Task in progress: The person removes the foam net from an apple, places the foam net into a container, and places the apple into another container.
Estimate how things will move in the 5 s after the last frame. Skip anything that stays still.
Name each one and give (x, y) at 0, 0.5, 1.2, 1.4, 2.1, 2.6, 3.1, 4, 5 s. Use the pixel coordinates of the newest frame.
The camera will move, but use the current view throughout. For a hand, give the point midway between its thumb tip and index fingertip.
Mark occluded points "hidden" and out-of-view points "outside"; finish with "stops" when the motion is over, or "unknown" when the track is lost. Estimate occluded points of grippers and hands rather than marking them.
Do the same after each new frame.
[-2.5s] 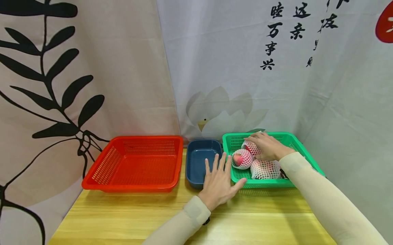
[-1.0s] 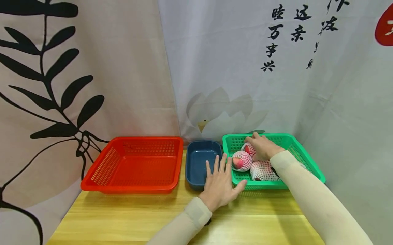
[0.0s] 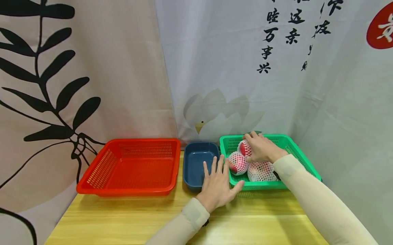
red apple: (247, 148) (249, 146) (251, 149) (250, 152) (240, 161) (234, 166) (229, 171) (214, 198) (212, 204)
white foam net: (247, 148) (248, 147) (250, 149) (249, 152) (240, 161) (233, 166) (228, 171) (214, 198) (212, 204)
right hand: (240, 149) (241, 147) (245, 149) (244, 152) (233, 160) (226, 166) (219, 171) (206, 197) (207, 202)

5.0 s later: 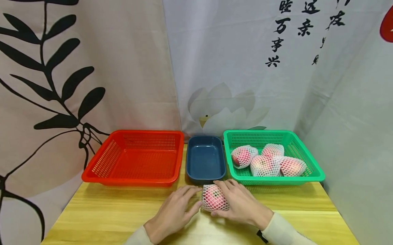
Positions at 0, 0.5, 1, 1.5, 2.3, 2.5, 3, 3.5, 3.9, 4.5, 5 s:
red apple: (215, 198) (214, 199) (216, 195) (213, 196) (209, 196) (209, 196) (207, 193) (204, 191) (204, 192) (201, 187) (199, 185)
white foam net: (215, 198) (214, 199) (216, 195) (218, 195) (220, 194) (220, 193) (219, 190) (218, 187) (218, 187) (220, 184) (219, 178)
left hand: (198, 195) (198, 195) (200, 192) (207, 193) (211, 193) (211, 193) (210, 191) (207, 188) (208, 188) (205, 186) (201, 185)
right hand: (209, 196) (210, 199) (210, 194) (209, 193) (210, 190) (209, 189) (211, 186) (211, 190) (214, 188) (216, 177) (215, 169)

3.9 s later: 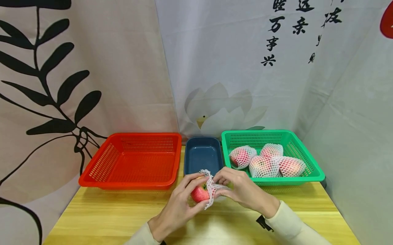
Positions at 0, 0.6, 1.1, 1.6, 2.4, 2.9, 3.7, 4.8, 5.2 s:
red apple: (201, 193) (198, 188) (196, 186) (193, 186) (197, 187) (196, 187) (192, 188) (190, 181) (188, 177)
white foam net: (214, 189) (217, 186) (216, 179) (213, 165) (205, 150) (203, 146) (195, 151) (198, 156) (201, 157)
left hand: (205, 190) (202, 188) (198, 187) (197, 187) (202, 190) (202, 190) (198, 190) (196, 183) (193, 177)
right hand: (211, 189) (213, 179) (212, 170) (208, 157) (200, 143) (200, 140) (192, 148) (196, 160) (196, 159)

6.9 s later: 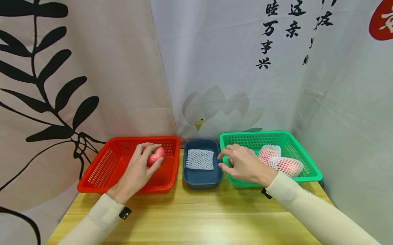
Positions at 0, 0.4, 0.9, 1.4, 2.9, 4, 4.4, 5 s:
red apple: (155, 156) (149, 152) (143, 149) (139, 149) (138, 159) (135, 161) stops
left hand: (158, 154) (151, 150) (146, 145) (142, 146) (143, 150) (161, 149) (173, 151) (194, 156)
right hand: (215, 164) (224, 159) (232, 155) (237, 153) (245, 154) (243, 153) (240, 153) (235, 154)

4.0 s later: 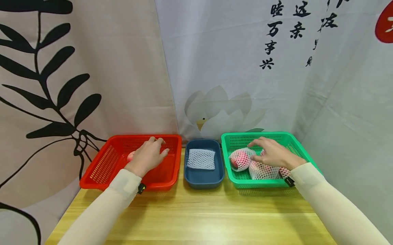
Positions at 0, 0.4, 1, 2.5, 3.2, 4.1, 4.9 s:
left hand: (162, 148) (175, 150) (196, 155) (227, 166) (233, 164) unknown
right hand: (245, 153) (242, 153) (237, 154) (232, 156) (231, 160) stops

